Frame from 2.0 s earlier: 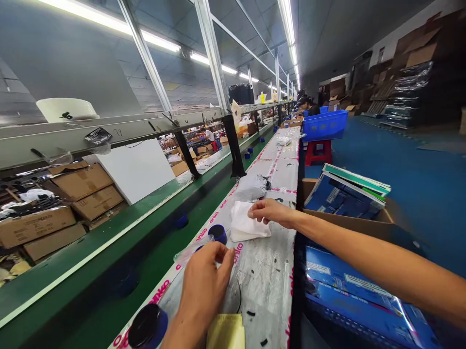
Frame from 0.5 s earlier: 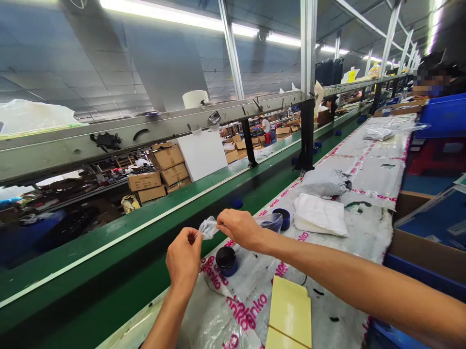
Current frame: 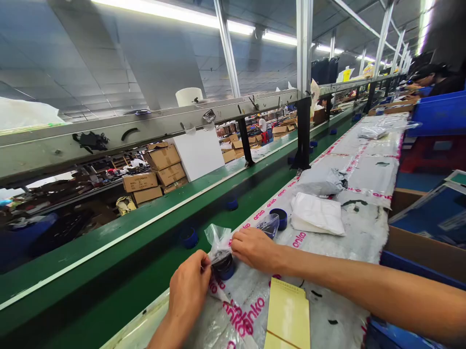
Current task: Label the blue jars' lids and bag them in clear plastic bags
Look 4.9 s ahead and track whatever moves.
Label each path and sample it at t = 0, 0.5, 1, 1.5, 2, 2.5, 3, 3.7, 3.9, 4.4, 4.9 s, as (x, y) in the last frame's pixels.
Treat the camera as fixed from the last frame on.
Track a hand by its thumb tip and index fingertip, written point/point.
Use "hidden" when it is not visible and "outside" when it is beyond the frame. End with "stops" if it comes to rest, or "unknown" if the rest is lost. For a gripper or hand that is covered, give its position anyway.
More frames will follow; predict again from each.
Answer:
blue jar with black lid: (224, 265) (224, 264) (222, 257) (224, 255) (221, 243) (230, 252) (249, 279) (249, 279) (249, 279) (249, 279) (254, 266)
clear plastic bag: (218, 242) (222, 252) (217, 250) (218, 250) (216, 239) (221, 246) (223, 247) (222, 241) (229, 239) (239, 271) (240, 272)
left hand: (204, 266)/(209, 270) (206, 274)/(216, 280) (207, 270)/(213, 275) (210, 269)/(214, 275) (217, 255)/(213, 261) (214, 246)/(210, 257) (220, 264)/(218, 273) (223, 260)/(224, 264) (218, 251)/(220, 257) (229, 294)/(233, 299) (235, 294)/(232, 293)
right hand: (232, 252)/(236, 251) (239, 265)/(242, 266) (236, 262)/(236, 262) (235, 260)/(236, 259) (228, 251)/(228, 249) (228, 235)/(230, 235) (234, 252)/(237, 251) (234, 247)/(236, 247) (240, 243)/(242, 243) (261, 278)/(264, 281) (259, 283)/(257, 273)

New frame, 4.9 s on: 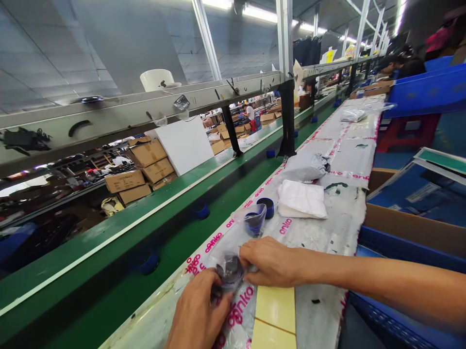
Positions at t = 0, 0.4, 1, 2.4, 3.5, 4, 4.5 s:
blue jar with black lid: (230, 271) (229, 270) (221, 248) (228, 251) (235, 261) (231, 260) (234, 266)
clear plastic bag: (228, 268) (228, 267) (222, 255) (227, 246) (223, 261) (223, 258) (230, 261)
left hand: (223, 289)/(221, 289) (231, 286)/(224, 268) (220, 258)/(214, 276) (217, 248)/(213, 250) (219, 248)/(216, 263) unknown
right hand: (247, 276)/(245, 266) (244, 287)/(239, 266) (233, 244)/(241, 251) (237, 233)/(229, 235) (224, 269)/(222, 259) (226, 265)/(224, 264) (236, 279)/(230, 264)

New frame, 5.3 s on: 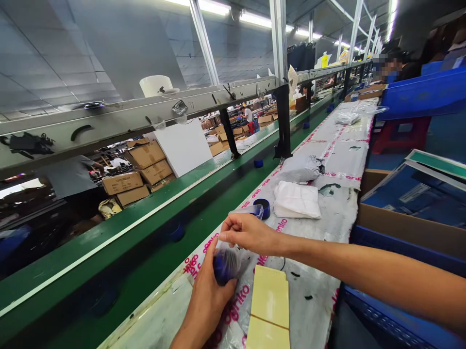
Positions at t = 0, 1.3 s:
clear plastic bag: (231, 260) (221, 262)
right hand: (220, 236)/(224, 235) (218, 256)/(221, 253)

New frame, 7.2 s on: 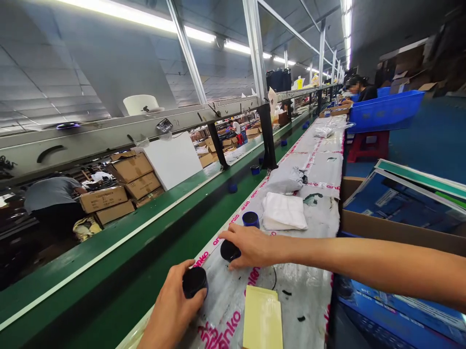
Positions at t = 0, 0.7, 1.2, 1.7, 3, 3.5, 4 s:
blue jar with black lid: (250, 220) (250, 220) (250, 220) (246, 222) (244, 230) (253, 233) (253, 233)
blue jar with black lid: (194, 283) (205, 282) (204, 279) (204, 276) (204, 288) stops
blue jar with black lid: (232, 187) (232, 187) (232, 187) (232, 187) (232, 187) (222, 196) outside
left hand: (200, 286)/(194, 267) (208, 281)/(206, 264) unknown
right hand: (232, 271)/(224, 241) (232, 267)/(226, 243) (225, 276)/(221, 250) (250, 229)/(238, 220) (248, 235)/(237, 222) (216, 204)/(217, 197) (196, 321)/(200, 317)

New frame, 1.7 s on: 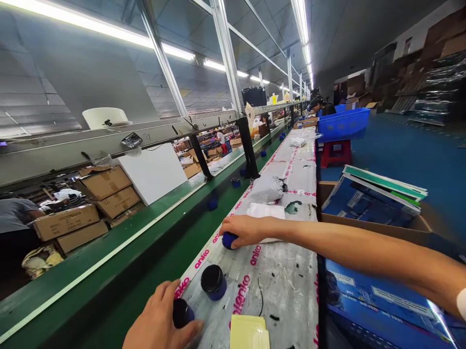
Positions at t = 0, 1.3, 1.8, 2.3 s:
blue jar with black lid: (230, 239) (229, 247) (238, 250) (238, 250)
blue jar with black lid: (182, 314) (182, 329) stops
blue jar with black lid: (212, 203) (212, 203) (205, 212) outside
right hand: (234, 248)/(221, 238) (232, 255)/(221, 239) (199, 220)/(201, 213) outside

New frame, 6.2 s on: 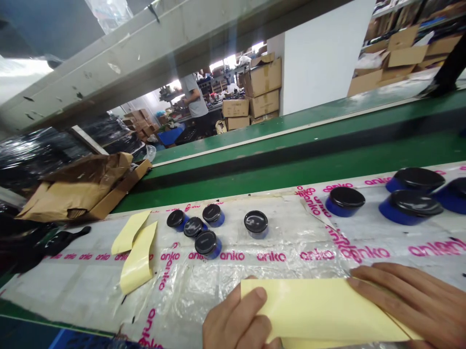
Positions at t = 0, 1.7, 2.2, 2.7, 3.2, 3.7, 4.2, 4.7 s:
stack of yellow label sheets: (320, 312) (343, 281) (379, 276) (364, 273) (368, 265) (442, 262) (371, 271) (370, 279)

